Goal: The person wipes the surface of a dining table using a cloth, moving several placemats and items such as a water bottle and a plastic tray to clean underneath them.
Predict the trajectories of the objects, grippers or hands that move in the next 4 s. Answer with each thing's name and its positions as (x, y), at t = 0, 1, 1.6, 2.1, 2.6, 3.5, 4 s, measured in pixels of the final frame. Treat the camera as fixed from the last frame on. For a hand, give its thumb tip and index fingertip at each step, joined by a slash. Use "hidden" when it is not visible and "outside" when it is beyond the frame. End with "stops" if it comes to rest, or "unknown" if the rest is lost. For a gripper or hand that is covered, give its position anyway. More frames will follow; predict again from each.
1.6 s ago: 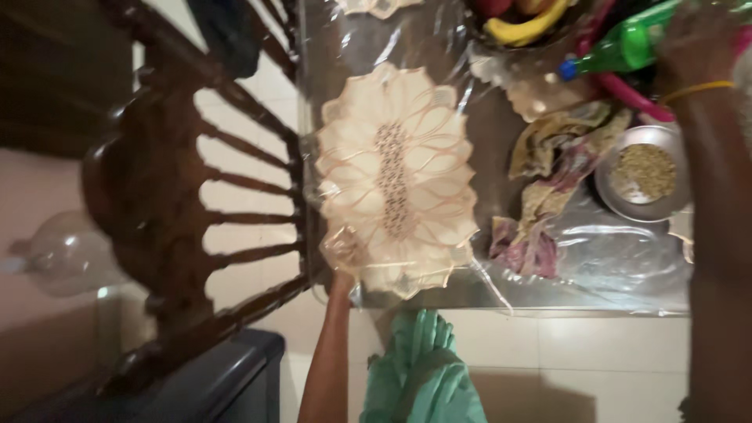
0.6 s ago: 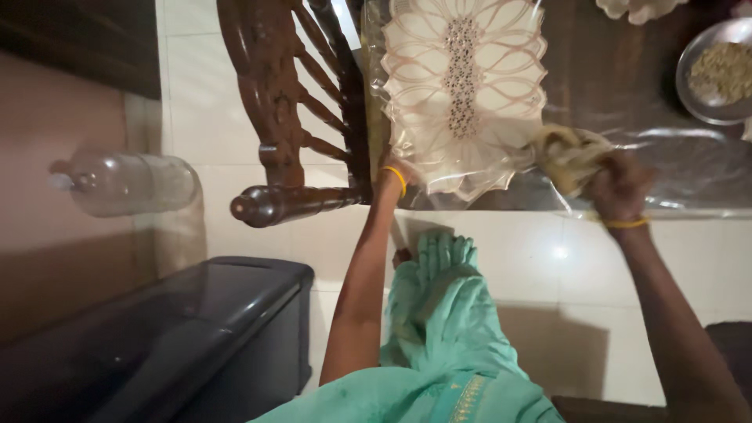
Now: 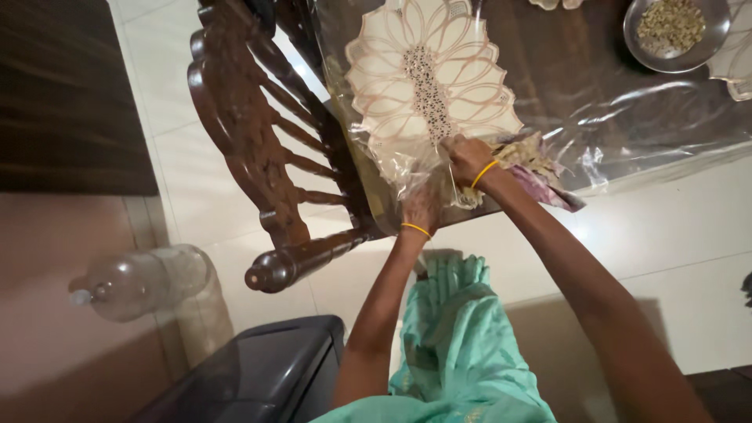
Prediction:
purple and tan cloth: (526, 172) (539, 170) (520, 216) (505, 194) (509, 186) (510, 167) (521, 185)
clear plastic table cover: (541, 118) (534, 116) (527, 117) (522, 114) (521, 101) (503, 100) (513, 110)
left hand: (442, 196)/(444, 175) (346, 174)/(368, 154) (378, 119)/(365, 84) (370, 134)/(349, 119) (405, 129)/(384, 108) (360, 166)/(356, 164) (365, 185)/(352, 181)
right hand: (449, 161)/(444, 141) (462, 190)/(446, 155) (487, 159)/(491, 141) (435, 126)/(447, 90) (440, 122)/(444, 87) (466, 121)/(449, 105) (471, 142)/(479, 99)

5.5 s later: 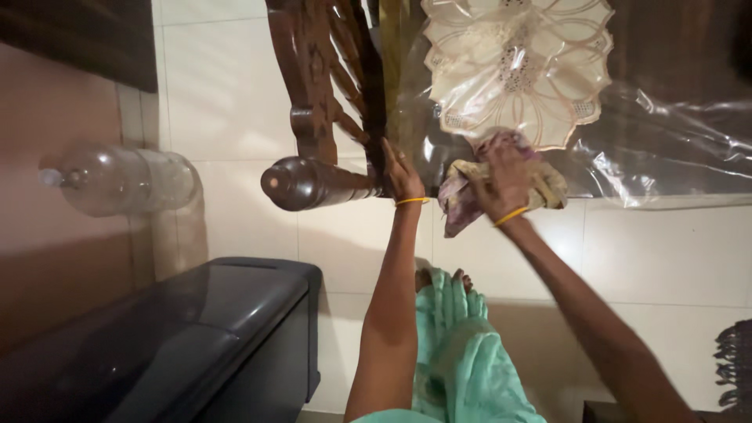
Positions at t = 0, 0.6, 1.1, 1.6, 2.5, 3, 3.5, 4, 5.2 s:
purple and tan cloth: (499, 184) (550, 184) (553, 205) (572, 183) (497, 185) (470, 163) (458, 127) (455, 144) (464, 167)
left hand: (399, 153)/(380, 137) (397, 157)/(380, 137) (397, 154)/(378, 135) (399, 151)/(380, 132) (394, 156)/(375, 140) (397, 157)/(378, 142) (395, 160)/(376, 143) (383, 170)/(378, 157) (395, 170)/(394, 160)
right hand: (469, 175)/(478, 147) (546, 170)/(541, 146) (470, 182)/(458, 159) (522, 169)/(523, 145) (445, 180)/(426, 158) (423, 176)/(403, 155) (408, 115)/(385, 86) (410, 116)/(386, 92) (429, 120)/(409, 89)

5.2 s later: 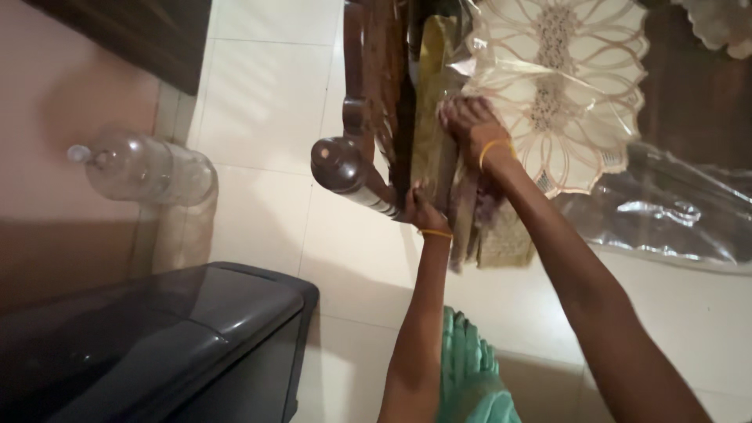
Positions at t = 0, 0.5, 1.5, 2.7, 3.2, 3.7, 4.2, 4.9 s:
purple and tan cloth: (488, 194) (482, 187) (519, 185) (695, 249) (642, 214) (608, 228) (504, 165) (611, 192)
left hand: (417, 191)/(417, 181) (450, 161)/(424, 133) (457, 171)/(446, 136) (484, 169)/(465, 130) (480, 171)/(469, 129) (462, 167)/(451, 135) (441, 160)/(427, 133) (462, 161)/(435, 127)
right hand: (460, 144)/(445, 112) (458, 158)/(441, 129) (505, 145)/(491, 104) (694, 235)/(704, 216) (644, 187)/(641, 171) (535, 193)/(543, 171) (464, 118)/(448, 88) (583, 197)/(574, 155)

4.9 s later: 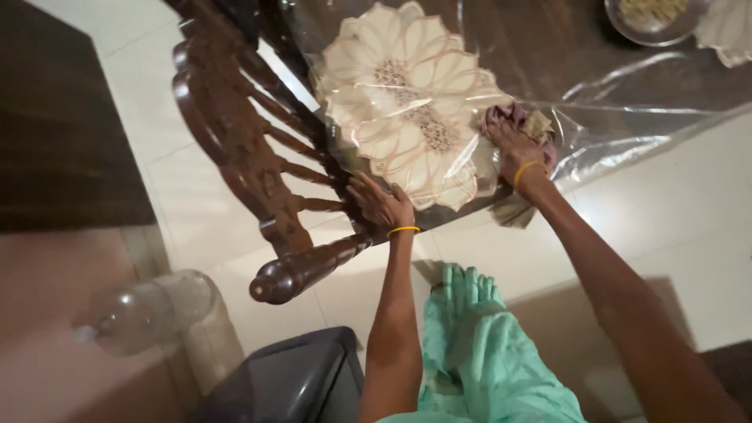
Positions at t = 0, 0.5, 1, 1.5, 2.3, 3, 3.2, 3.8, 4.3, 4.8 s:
purple and tan cloth: (523, 147) (511, 204) (555, 263) (596, 192) (694, 96) outside outside outside outside outside
clear plastic table cover: (523, 100) (521, 109) (521, 113) (505, 84) (507, 43) (515, 90) (509, 94) (501, 92) (508, 82) (487, 99)
left hand: (395, 184)/(358, 172) (385, 188)/(366, 170) (386, 181)/(376, 156) (376, 129)/(345, 102) outside outside outside outside outside (562, 74)/(561, 72)
right hand: (505, 160)/(479, 132) (491, 209)/(478, 191) (566, 209)/(547, 218) (655, 156)/(622, 152) outside outside outside outside outside outside

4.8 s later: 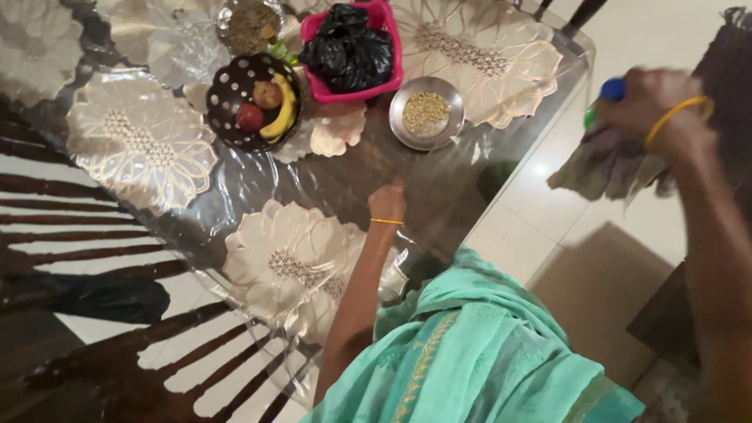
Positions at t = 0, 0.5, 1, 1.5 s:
purple and tan cloth: (611, 162) (536, 135) (457, 17) outside
green plastic bottle: (602, 112) (501, 121) (420, 17) outside
clear plastic table cover: (376, 188) (348, 140) (305, 116) (295, 128)
left hand: (400, 190)/(399, 187) (341, 96)/(334, 96) (272, 93)/(273, 91) (295, 138)/(255, 114)
right hand: (596, 107)/(634, 102) (506, 92)/(529, 86) outside (354, 16)/(359, 8)

